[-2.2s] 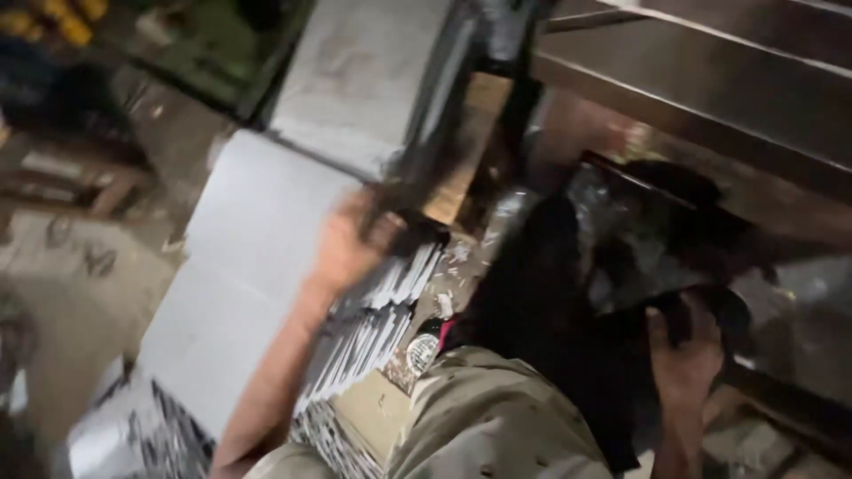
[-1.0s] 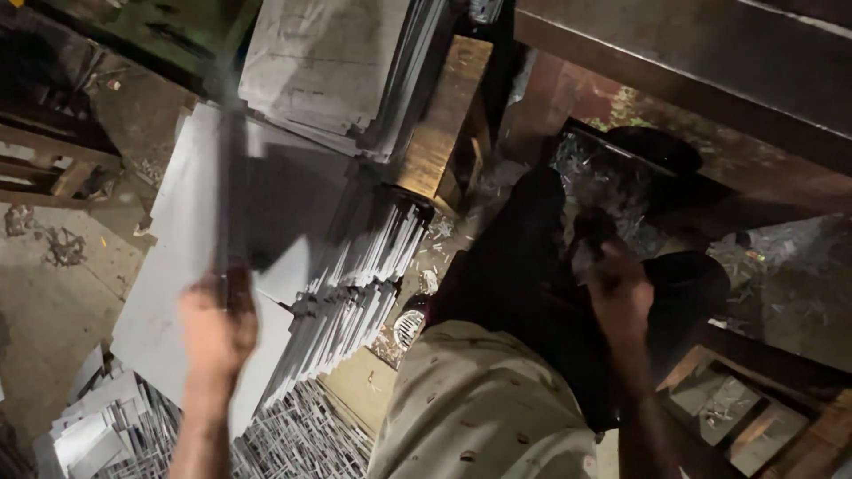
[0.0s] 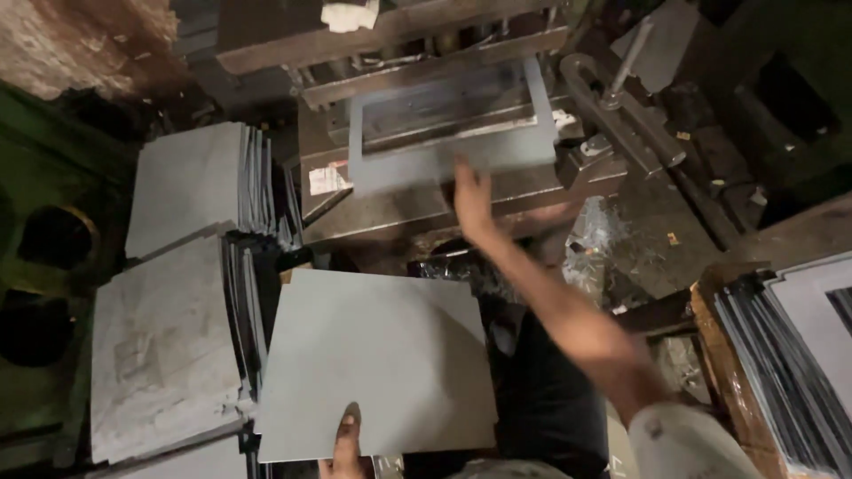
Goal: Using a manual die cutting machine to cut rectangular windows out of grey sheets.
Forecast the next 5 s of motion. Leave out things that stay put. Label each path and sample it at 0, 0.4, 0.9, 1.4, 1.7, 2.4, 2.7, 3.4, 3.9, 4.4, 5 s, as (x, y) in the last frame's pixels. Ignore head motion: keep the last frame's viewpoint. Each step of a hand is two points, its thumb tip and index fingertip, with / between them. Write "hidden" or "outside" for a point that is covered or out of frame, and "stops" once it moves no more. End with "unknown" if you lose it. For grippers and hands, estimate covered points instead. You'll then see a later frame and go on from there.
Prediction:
grey sheet: (450, 126) (591, 291) (658, 345) (686, 343) (692, 347) outside outside stops
grey sheet: (379, 366) (385, 251) (428, 123) (437, 103) (424, 97) (439, 88) stops
grey sheet: outside outside outside outside outside outside outside outside outside outside (335, 387)
left hand: (355, 438)/(349, 421) (373, 310)/(366, 295) (408, 163)/(408, 166) (426, 125)/(423, 142) (425, 101)/(436, 114) (502, 358)/(506, 359) (474, 362)/(468, 354) (253, 473)/(234, 448) outside outside (312, 472)/(305, 452)
right hand: (462, 165)/(457, 164) (587, 392)/(607, 365) (674, 419)/(646, 418) (693, 416)/(662, 410) (696, 414)/(661, 416) outside (682, 398)/(654, 400) (478, 366)/(500, 381) (463, 389)/(460, 395) (457, 388)/(460, 393) (458, 194)/(450, 210)

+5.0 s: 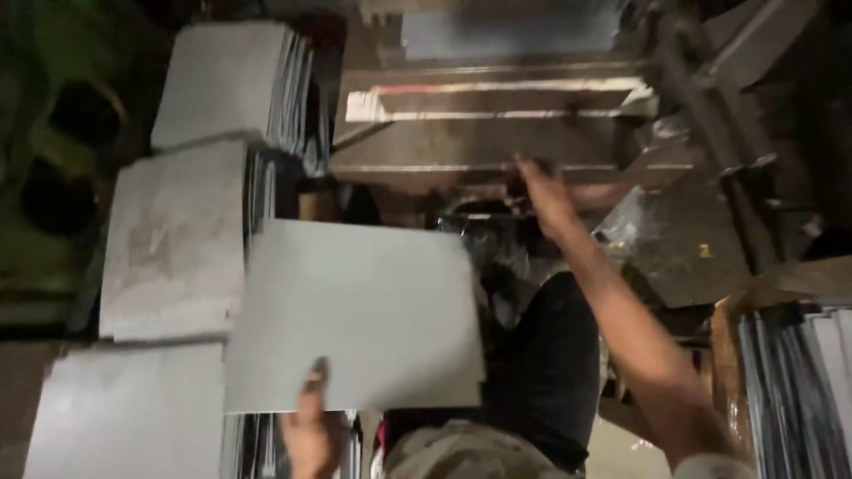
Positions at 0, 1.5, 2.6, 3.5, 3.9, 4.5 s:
grey sheet: (513, 29) (518, 139) (615, 362) outside outside outside
grey sheet: (357, 319) (394, 286) (491, 48) (527, 59) stops
left hand: (318, 394)/(314, 374) (363, 322)/(356, 309) (479, 61)/(480, 77) (488, 313)/(490, 309) (466, 324)/(462, 317) (473, 337)/(475, 330)
right hand: (520, 154)/(505, 169) (526, 215)/(522, 201) (621, 432)/(622, 424) outside (783, 395)/outside (739, 374)/(845, 365)

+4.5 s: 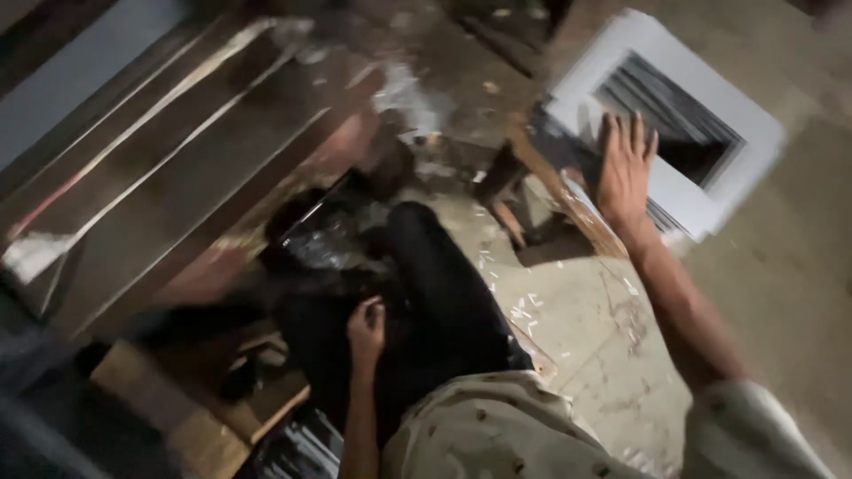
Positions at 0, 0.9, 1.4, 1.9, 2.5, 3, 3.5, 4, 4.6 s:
grey sheet: (80, 73) (80, 73) (80, 73) (80, 73) (57, 76) (182, 153) (475, 202) (464, 245) (483, 272)
grey sheet: hidden outside outside outside (179, 441) outside outside outside outside
left hand: (381, 307)/(378, 299) outside outside unknown
right hand: (557, 178)/(604, 118) (332, 349)/(321, 319) (342, 352)/(336, 329) (324, 243)/(325, 247) (105, 51)/(114, 102) (296, 162)/(287, 149) (537, 263)/(526, 276) (532, 315)/(528, 305) (532, 317)/(516, 307)

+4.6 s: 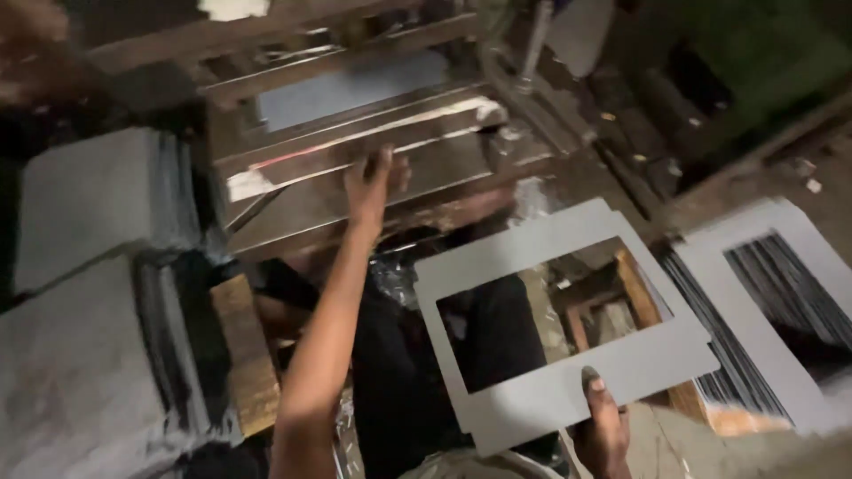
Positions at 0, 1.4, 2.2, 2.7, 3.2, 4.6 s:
grey sheet: (562, 323) (714, 271) stops
grey sheet: (353, 89) (353, 89) hidden hidden hidden (376, 156)
grey sheet: hidden hidden outside outside outside (290, 373)
left hand: (387, 149)/(393, 152) (417, 332)/(413, 326) outside outside outside (251, 455)/(253, 437)
right hand: (598, 383)/(581, 370) (663, 262)/(706, 232) (398, 349)/(393, 328) (399, 349)/(394, 331) (398, 309)/(397, 307) (390, 203)/(388, 219)

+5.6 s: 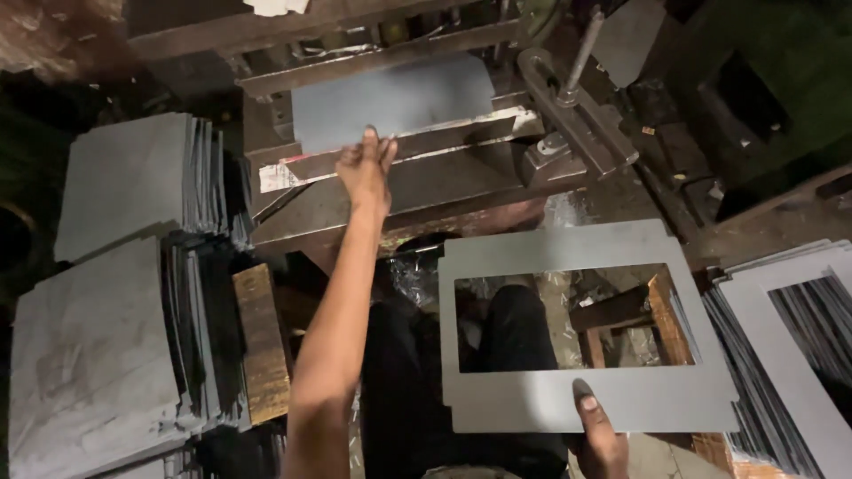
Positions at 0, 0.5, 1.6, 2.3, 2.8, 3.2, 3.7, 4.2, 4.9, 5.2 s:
grey sheet: (579, 330) (581, 328) (802, 338) (802, 338) (802, 338) (802, 338) (802, 338) (802, 338) hidden hidden
grey sheet: (393, 102) (399, 82) (385, 110) (385, 110) (385, 110) (385, 110) (382, 137) (484, 284) (807, 343) (807, 343)
left hand: (372, 129)/(368, 138) (388, 108)/(397, 122) (444, 344)/(441, 337) (457, 348)/(455, 343) (470, 350)/(464, 345) (475, 348)/(473, 345) (462, 341)/(461, 340) (412, 332)/(421, 322) (427, 340)/(425, 333) (425, 339)/(422, 334)
right hand: (590, 394)/(577, 386) (583, 394)/(567, 386) (716, 386)/(682, 388) (464, 295)/(459, 305) (403, 249)/(400, 267) (417, 122)/(396, 153) (393, 165)/(385, 186) (506, 331)/(491, 343) (654, 376)/(656, 375) (677, 330)/(769, 304)

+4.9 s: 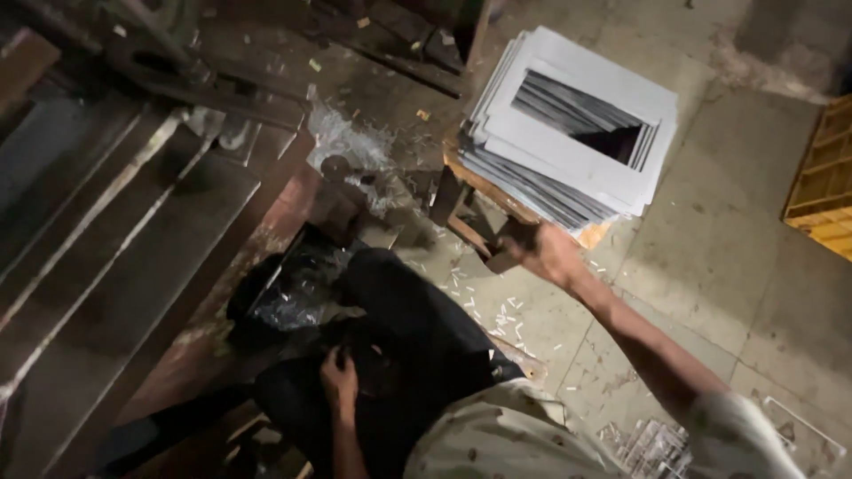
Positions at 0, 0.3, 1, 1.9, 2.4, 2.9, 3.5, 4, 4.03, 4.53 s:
grey sheet: hidden hidden hidden outside outside outside (6, 191) outside stops
left hand: (348, 348)/(341, 344) (345, 349)/(339, 346) (332, 390)/(334, 377) outside outside outside (14, 251)/(35, 245) outside/(26, 202) outside/(25, 201) (263, 337)/(256, 323)
right hand: (514, 224)/(515, 221) (502, 175)/(538, 105) (336, 336)/(335, 314) (327, 391)/(319, 378) (331, 389)/(323, 379) (342, 366)/(334, 354) (381, 334)/(377, 321) (382, 334)/(378, 321) (379, 332)/(376, 319) (362, 351)/(357, 350)

